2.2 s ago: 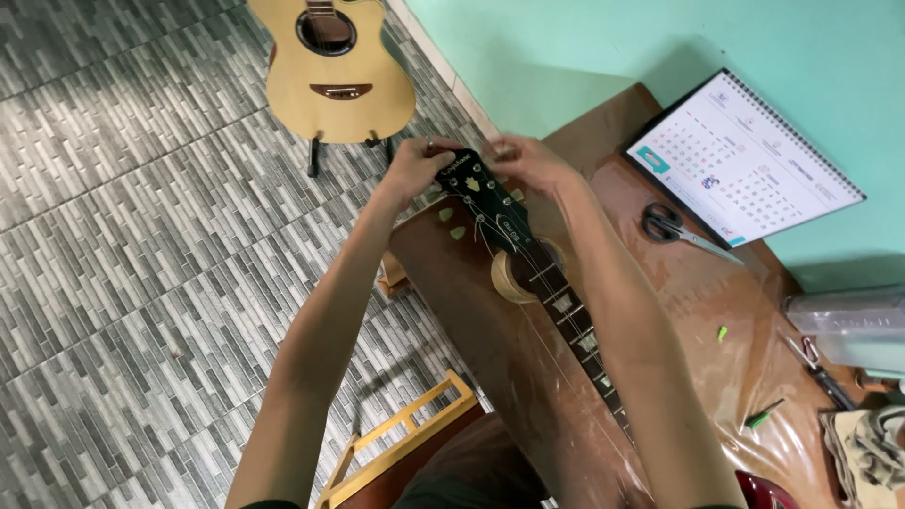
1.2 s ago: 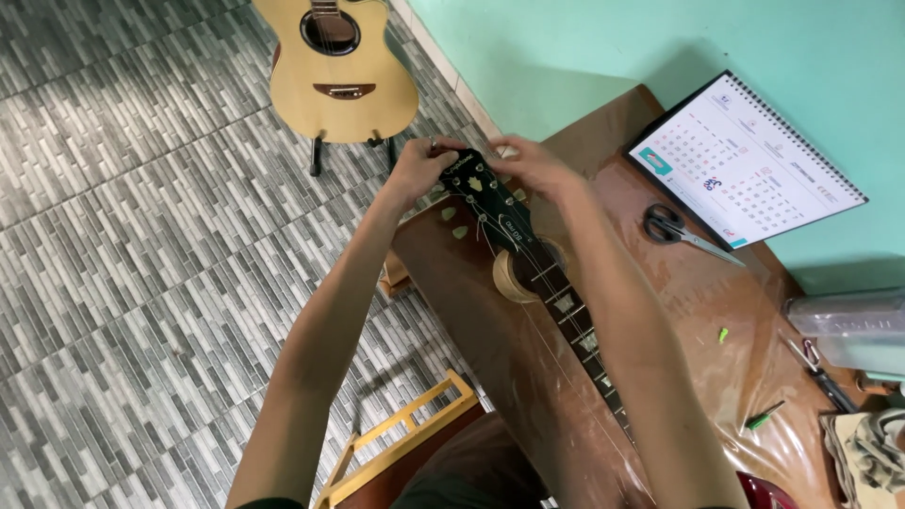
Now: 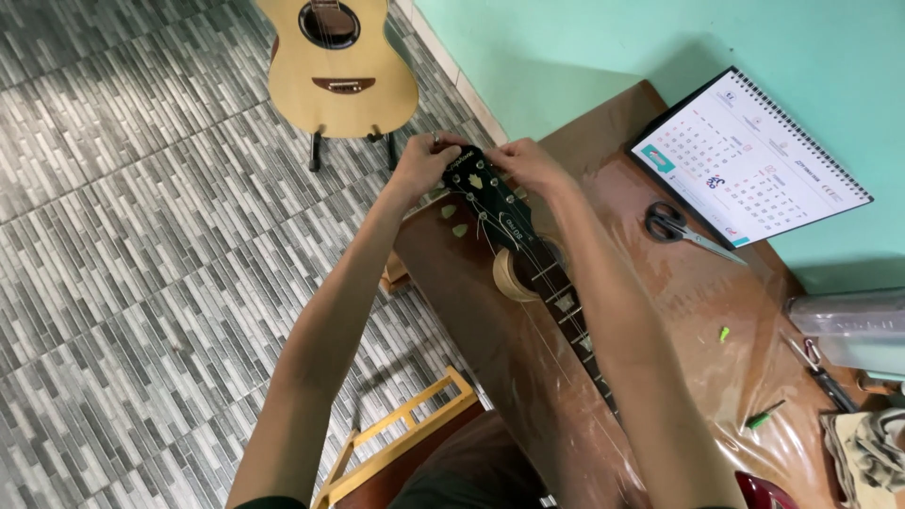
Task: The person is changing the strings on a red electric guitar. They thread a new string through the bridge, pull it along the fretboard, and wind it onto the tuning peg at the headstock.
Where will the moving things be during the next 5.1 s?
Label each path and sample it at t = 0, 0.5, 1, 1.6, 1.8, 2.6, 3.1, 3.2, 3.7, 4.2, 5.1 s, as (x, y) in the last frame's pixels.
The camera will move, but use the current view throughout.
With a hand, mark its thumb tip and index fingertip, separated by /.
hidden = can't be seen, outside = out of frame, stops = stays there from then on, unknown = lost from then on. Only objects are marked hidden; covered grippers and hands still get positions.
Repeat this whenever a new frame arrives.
left hand: (459, 147)/(471, 139) (460, 145)/(471, 139) (459, 144)/(472, 138) (462, 144)/(474, 139) (460, 143)/(472, 138) (460, 143)/(471, 137) (473, 140)/(475, 139) (485, 144)/(483, 150) (481, 137)/(481, 141) (481, 140)/(499, 147) (487, 142)/(493, 139)
right hand: (483, 152)/(485, 163) (486, 160)/(486, 145) (483, 154)/(490, 164) (486, 164)/(486, 158) (484, 155)/(487, 158) (484, 152)/(489, 160) (500, 151)/(497, 161) (499, 170)/(498, 171) stops

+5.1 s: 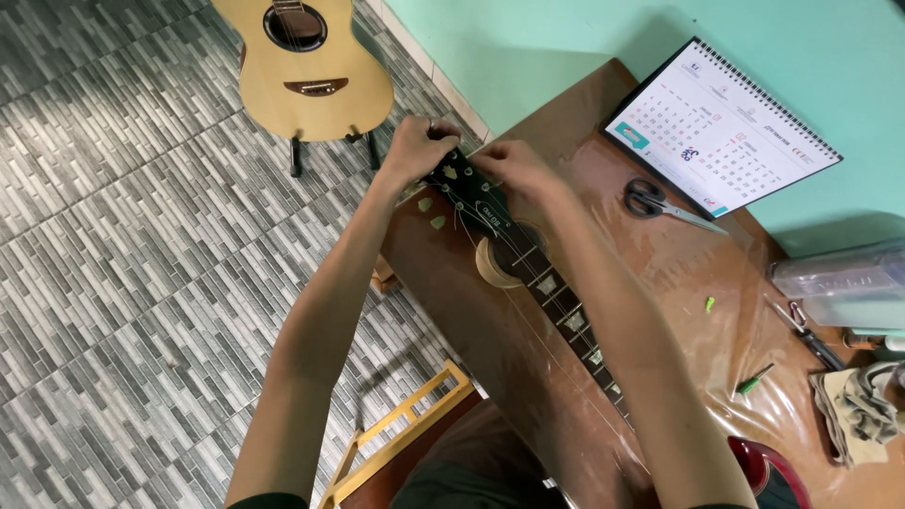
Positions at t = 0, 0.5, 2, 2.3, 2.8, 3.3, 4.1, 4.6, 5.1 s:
left hand: (457, 136)/(463, 133) (458, 137)/(462, 132) (416, 157)/(425, 147) (419, 157)/(426, 148) (419, 157)/(427, 146) (421, 155)/(428, 144) (410, 146)/(411, 141) (473, 178)/(468, 178) (475, 169)/(457, 179)

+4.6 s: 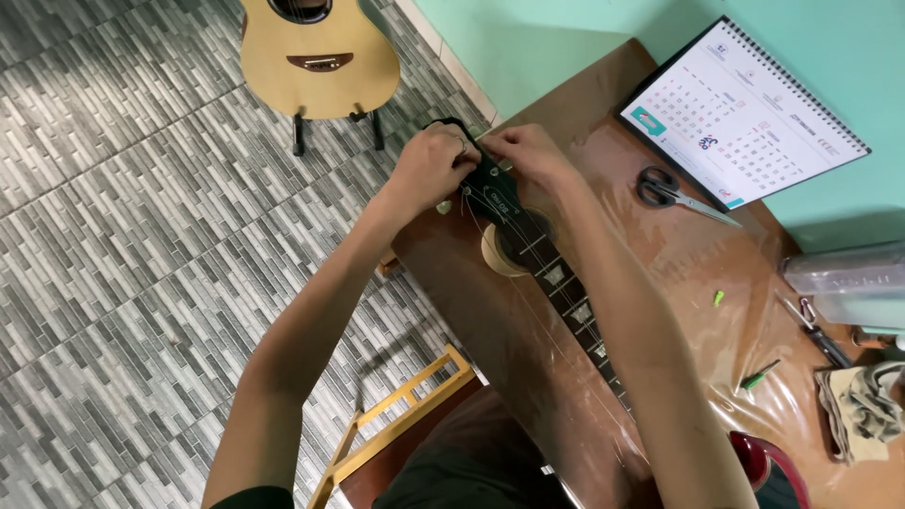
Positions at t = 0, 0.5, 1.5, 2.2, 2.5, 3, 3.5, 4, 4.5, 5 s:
left hand: (480, 161)/(474, 161) (482, 151)/(464, 161) (450, 147)/(458, 141) (476, 152)/(474, 149) (481, 147)/(471, 153) (489, 156)/(482, 150) (483, 156)/(468, 177) (489, 150)/(471, 165) (489, 156)/(471, 165) (473, 179)/(482, 168)
right hand: (482, 141)/(486, 150) (479, 145)/(479, 146) (480, 139)/(482, 146) (484, 152)/(483, 145) (479, 147)/(477, 148) (483, 148)/(484, 146) (482, 139)/(489, 153) (487, 143)/(491, 157) (493, 139)/(490, 145) (496, 182)/(502, 184)

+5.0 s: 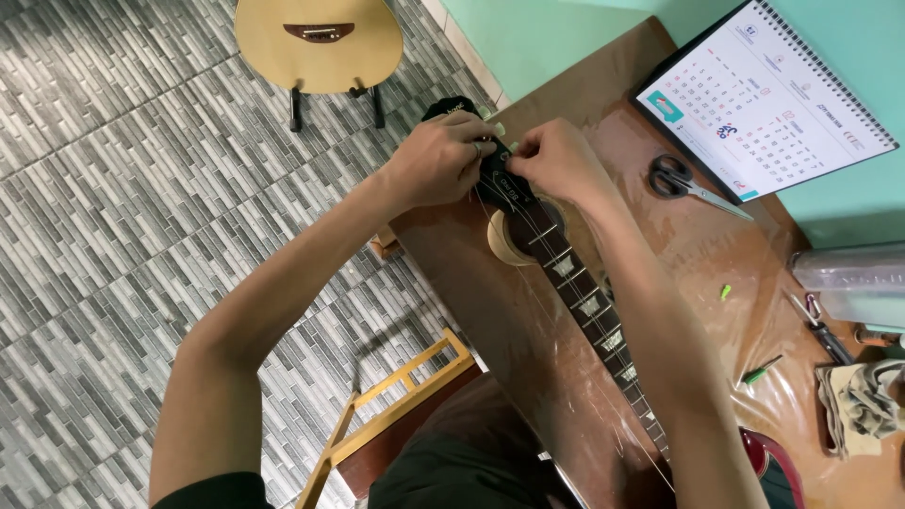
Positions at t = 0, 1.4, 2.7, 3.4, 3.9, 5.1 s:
left hand: (481, 161)/(491, 150) (498, 148)/(484, 143) (505, 118)/(502, 126) (503, 119)/(501, 125) (509, 124)/(504, 126) (420, 150)/(420, 110)
right hand: (506, 166)/(512, 167) (513, 160)/(515, 160) (512, 119)/(503, 126) (495, 132)/(489, 129) stops

